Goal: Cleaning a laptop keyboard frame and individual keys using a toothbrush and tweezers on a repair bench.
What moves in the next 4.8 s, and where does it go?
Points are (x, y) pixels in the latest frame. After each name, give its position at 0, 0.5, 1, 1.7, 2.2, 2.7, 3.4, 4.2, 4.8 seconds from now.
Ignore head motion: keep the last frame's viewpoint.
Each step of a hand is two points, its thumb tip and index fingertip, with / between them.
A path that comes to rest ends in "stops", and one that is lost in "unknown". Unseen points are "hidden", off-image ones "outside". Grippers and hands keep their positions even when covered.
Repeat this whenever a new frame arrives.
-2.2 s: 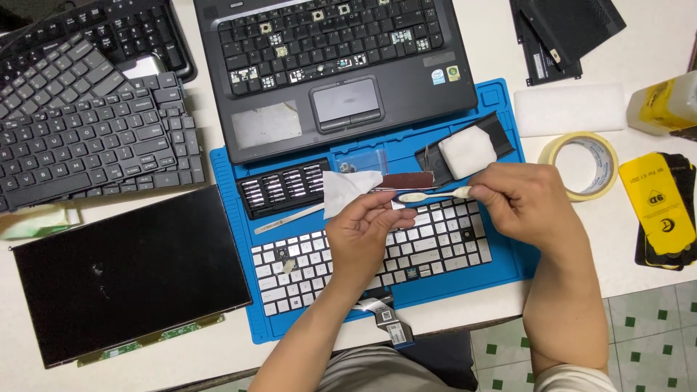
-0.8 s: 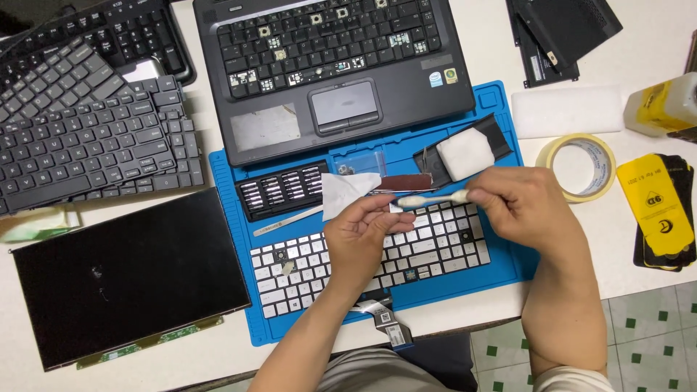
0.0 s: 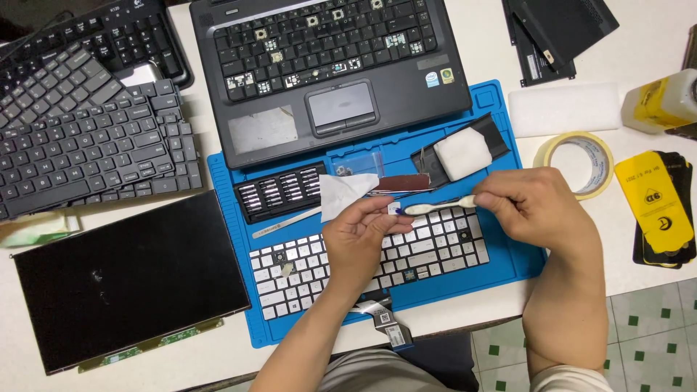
blue and white toothbrush: (470, 201) (467, 199) (463, 202) (446, 205) (486, 178) (537, 250) (517, 243) (519, 246) (526, 243)
small silver keycap: (394, 208) (394, 209) (394, 208) (395, 209) (395, 211) (386, 207) (382, 205) (408, 216) (410, 215)
left hand: (393, 215)/(393, 202) (394, 216)/(394, 202) (393, 216)/(393, 204) (391, 217)/(392, 206) (393, 216)/(394, 205) (385, 212)/(380, 199) (381, 210)/(376, 197) (404, 219)/(412, 208) (409, 219)/(410, 208)
right hand: (480, 194)/(479, 200) (480, 192)/(478, 199) (471, 192)/(470, 202) (454, 192)/(460, 210) (499, 175)/(496, 183) (547, 245)/(545, 252) (530, 236)/(532, 245) (528, 241)/(535, 251) (532, 243)/(540, 253)

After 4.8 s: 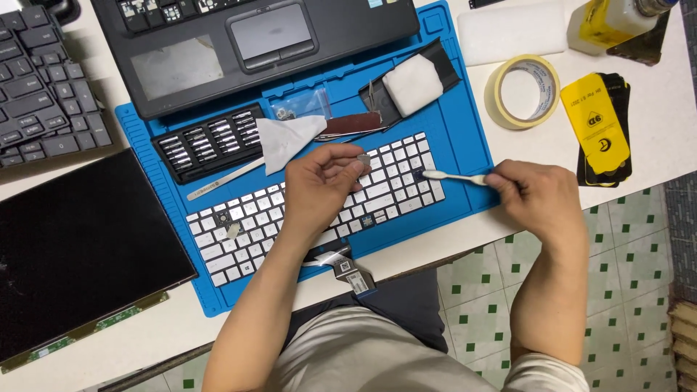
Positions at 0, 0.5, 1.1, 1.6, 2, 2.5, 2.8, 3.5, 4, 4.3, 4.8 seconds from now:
left hand: (362, 164)/(362, 152) (361, 163)/(358, 158) (354, 161)/(350, 154) (349, 158)/(353, 149) (355, 162)/(363, 151) (357, 163)/(362, 143) (354, 162)/(363, 143) (357, 157)/(360, 153) (357, 153)/(358, 158) (355, 160)/(360, 163) (359, 166)/(361, 170)
right hand: (487, 178)/(495, 187) (485, 178)/(493, 188) (484, 175)/(491, 187) (485, 176)/(492, 187) (483, 181)/(490, 191) (484, 180)/(492, 191) (485, 181)/(490, 192) (487, 181)/(495, 192) (485, 182)/(493, 194) (493, 179)/(499, 188) (485, 188)/(489, 201)

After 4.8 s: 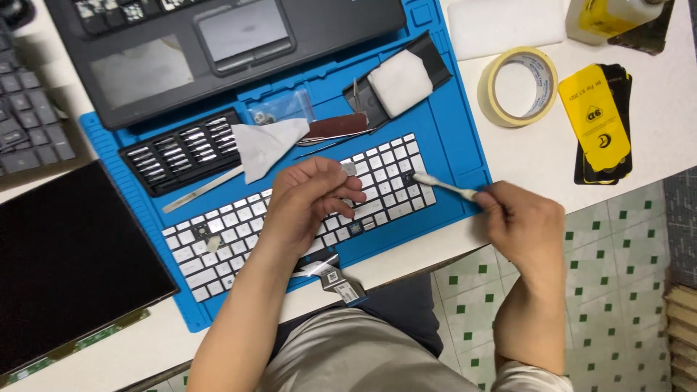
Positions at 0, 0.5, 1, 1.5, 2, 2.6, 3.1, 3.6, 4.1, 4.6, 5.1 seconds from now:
blue and white toothbrush: (469, 195) (443, 213) (461, 211) (498, 187) (476, 158) stops
small silver keycap: (348, 169) (352, 170) (352, 171) (359, 177) (388, 198) (417, 207) (420, 203) (416, 177) (411, 178) stops
left hand: (343, 173)/(345, 177) (345, 176)/(349, 178) (346, 178)/(349, 178) (354, 182)/(357, 184) (379, 203)/(386, 204) (412, 212)/(416, 214) (415, 210)/(418, 210) (394, 237)/(410, 200) (389, 218)/(408, 182) stops
right hand: (478, 191)/(482, 205) (460, 210)/(462, 224) (469, 217)/(470, 229) (506, 194)/(504, 198) (413, 201)/(411, 187) (417, 212)/(417, 202) (422, 211)/(422, 201) (419, 182)/(416, 171) (416, 184)/(412, 174) (414, 180)/(413, 175) (430, 188)/(416, 179)

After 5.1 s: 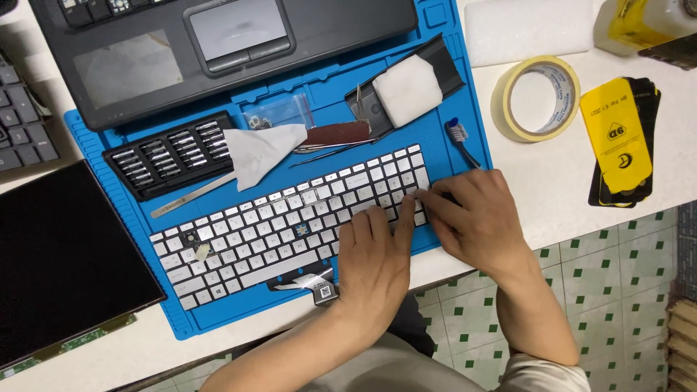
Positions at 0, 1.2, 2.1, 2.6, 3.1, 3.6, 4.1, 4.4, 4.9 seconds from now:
right hand: (433, 204)/(418, 194) (428, 200)/(417, 195) (421, 198)/(416, 184) (418, 189)/(421, 194) (420, 186)/(425, 189) (418, 186)/(423, 190) (435, 196)/(422, 189) (433, 198)/(415, 191) (432, 206)/(410, 192)

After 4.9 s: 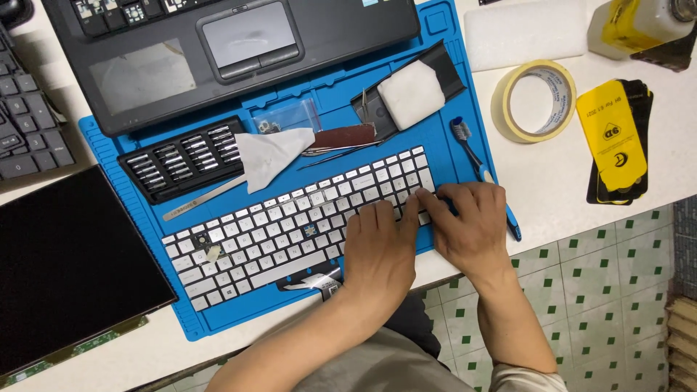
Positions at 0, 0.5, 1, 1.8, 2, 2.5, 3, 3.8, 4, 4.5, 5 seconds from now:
small silver keycap: (415, 191) (414, 191) (416, 193) (415, 192) (416, 193) (415, 194) (408, 192) (409, 198) (409, 200) (410, 203) (411, 206)
left hand: (390, 236)/(411, 198) (383, 239)/(410, 200) (288, 269)/(299, 249) (219, 288)/(232, 281) (222, 289)/(233, 280) (222, 287)/(236, 279) (224, 288)/(236, 281) (225, 287)/(236, 279) (226, 287)/(236, 279) (221, 293)/(235, 285) (239, 301)/(248, 290)
right hand: (437, 206)/(415, 193) (441, 203)/(418, 194) (449, 205)/(422, 195) (444, 213)/(417, 195) (446, 211)/(422, 194) (426, 203)/(417, 198) (405, 191)/(401, 189) (416, 188)/(413, 193) (424, 198)/(417, 198) (411, 215)/(407, 200) (419, 210)/(420, 209)

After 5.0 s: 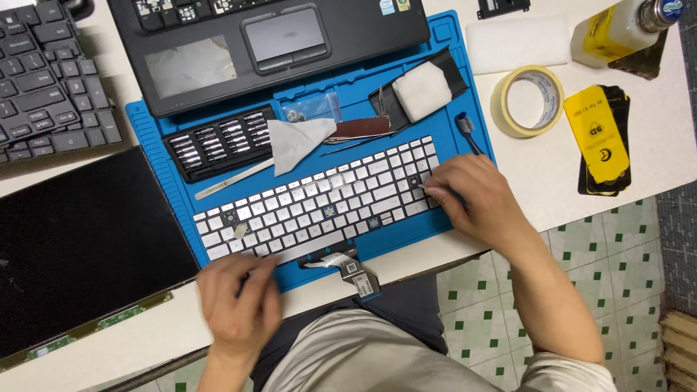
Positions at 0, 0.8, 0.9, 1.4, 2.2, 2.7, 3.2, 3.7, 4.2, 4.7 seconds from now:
blue and white toothbrush: (479, 154) (479, 154) (479, 154) (497, 182) (473, 246) (500, 275) (426, 137) (382, 125) (369, 136) (504, 35)
small silver keycap: (423, 186) (409, 194) (402, 193) (392, 189) (408, 206) (457, 239) (318, 170) (287, 158) (280, 159) (273, 143)
left hand: (267, 267)/(275, 257) (410, 199)/(424, 182) (401, 198)/(417, 181) (391, 197)/(396, 177) (410, 209)/(419, 197) (458, 243)/(466, 229) (310, 176)/(326, 160) (281, 158)/(291, 144) (280, 157)/(290, 143) (270, 145)/(278, 131)
right hand: (431, 188)/(431, 188) (459, 209)/(456, 193) (485, 190)/(498, 170) (506, 197)/(497, 192) (489, 257)/(476, 242) (521, 282)/(511, 267) (446, 135)/(431, 136) (396, 115)/(383, 115) (389, 122)/(373, 123) (487, 59)/(487, 53)

